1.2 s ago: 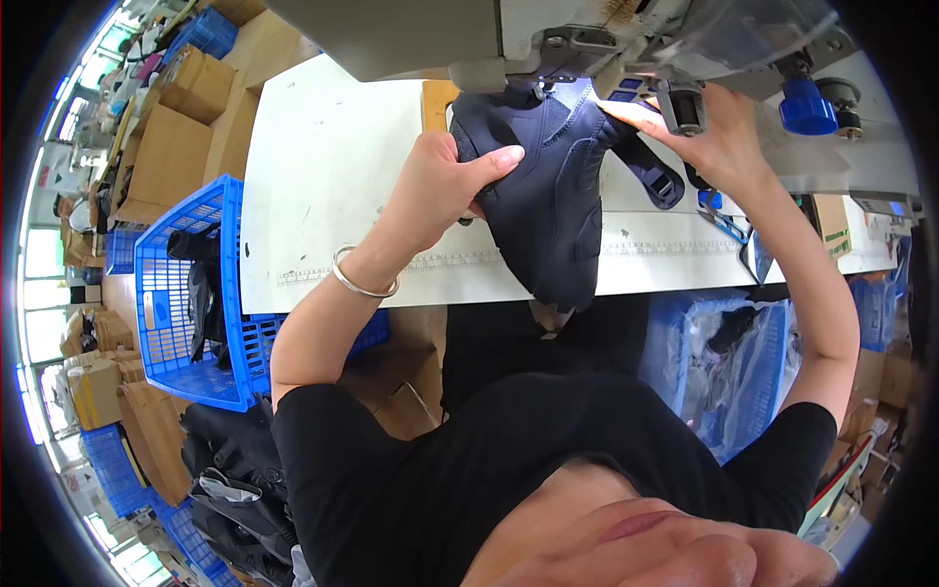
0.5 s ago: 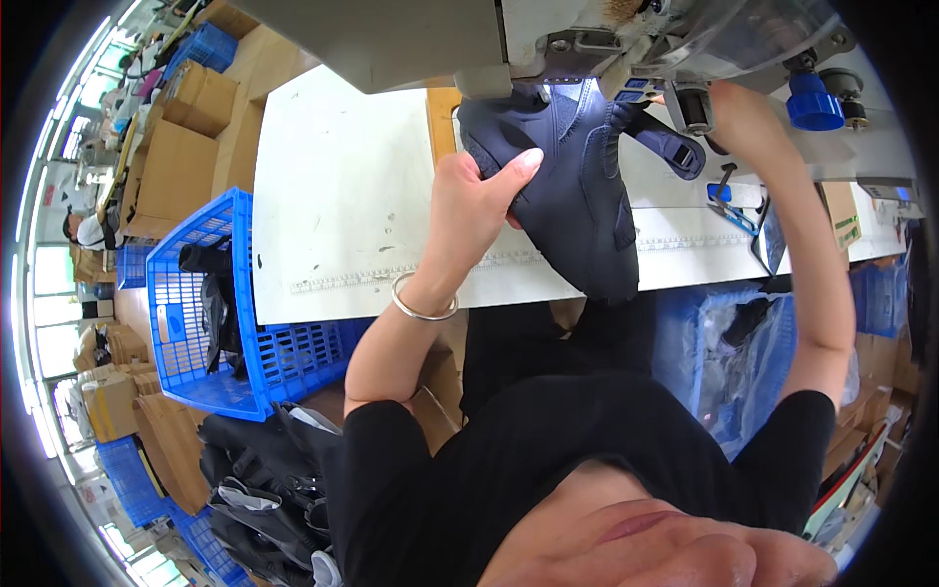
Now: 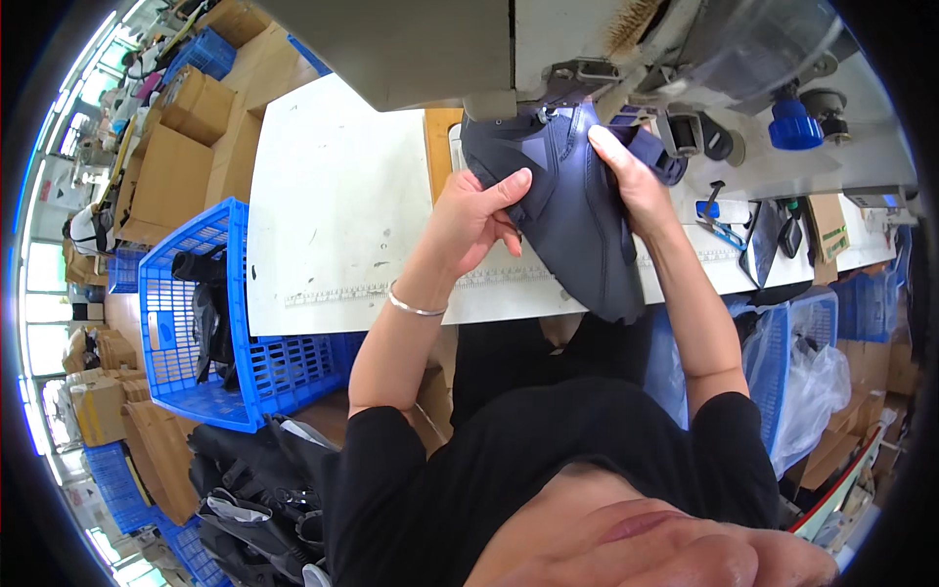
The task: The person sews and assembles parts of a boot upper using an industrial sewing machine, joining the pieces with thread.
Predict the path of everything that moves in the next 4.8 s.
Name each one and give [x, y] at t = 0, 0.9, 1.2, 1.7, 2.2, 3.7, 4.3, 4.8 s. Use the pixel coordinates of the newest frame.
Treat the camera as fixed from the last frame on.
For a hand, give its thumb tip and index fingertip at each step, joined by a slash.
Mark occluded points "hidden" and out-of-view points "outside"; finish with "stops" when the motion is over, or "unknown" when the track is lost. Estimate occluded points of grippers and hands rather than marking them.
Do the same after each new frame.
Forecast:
black boot upper with straps: [565, 191] [570, 190] [569, 179] [571, 171] [573, 163] [546, 134] [554, 128] [500, 244]
left hand: [522, 166]/[538, 183] [532, 167]/[533, 186] [529, 152]/[532, 168] [524, 131]/[528, 141] [515, 126]/[529, 124] [523, 114]/[537, 133] [484, 122]/[492, 166] [451, 293]/[446, 220]
right hand: [591, 138]/[572, 124] [600, 125]/[589, 124] [597, 107]/[577, 121] [591, 127]/[579, 123] [603, 136]/[607, 118] [638, 154]/[592, 125] [609, 141]/[598, 128] [578, 194]/[569, 188]

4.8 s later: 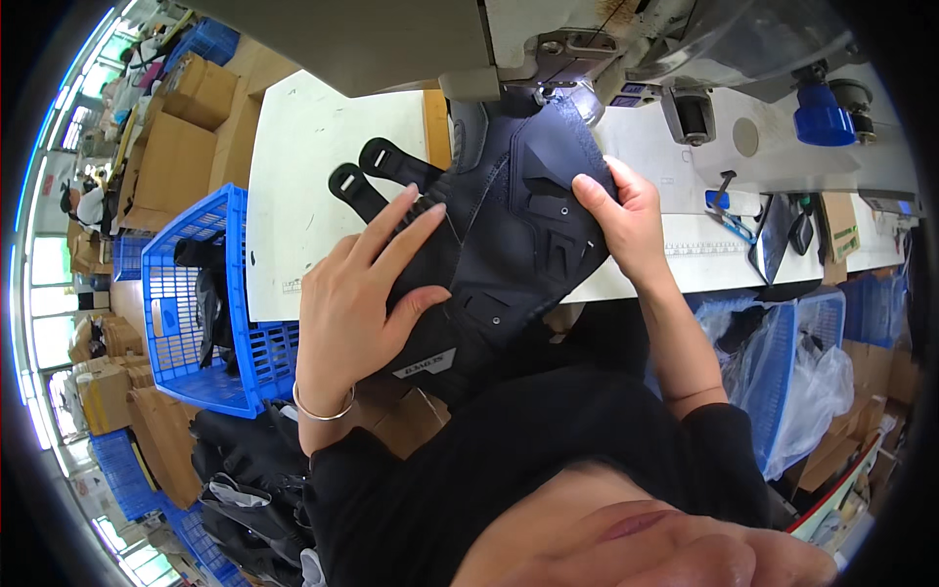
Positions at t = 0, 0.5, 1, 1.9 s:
black boot upper with straps: [491, 235] [526, 243] [571, 228] [580, 218]
left hand: [439, 285]/[434, 210] [486, 401]/[484, 296] [559, 374]/[593, 336] [547, 375]/[599, 318]
right hand: [576, 181]/[567, 175] [599, 155]/[592, 163] [594, 115]/[591, 115] [605, 117]/[605, 97]

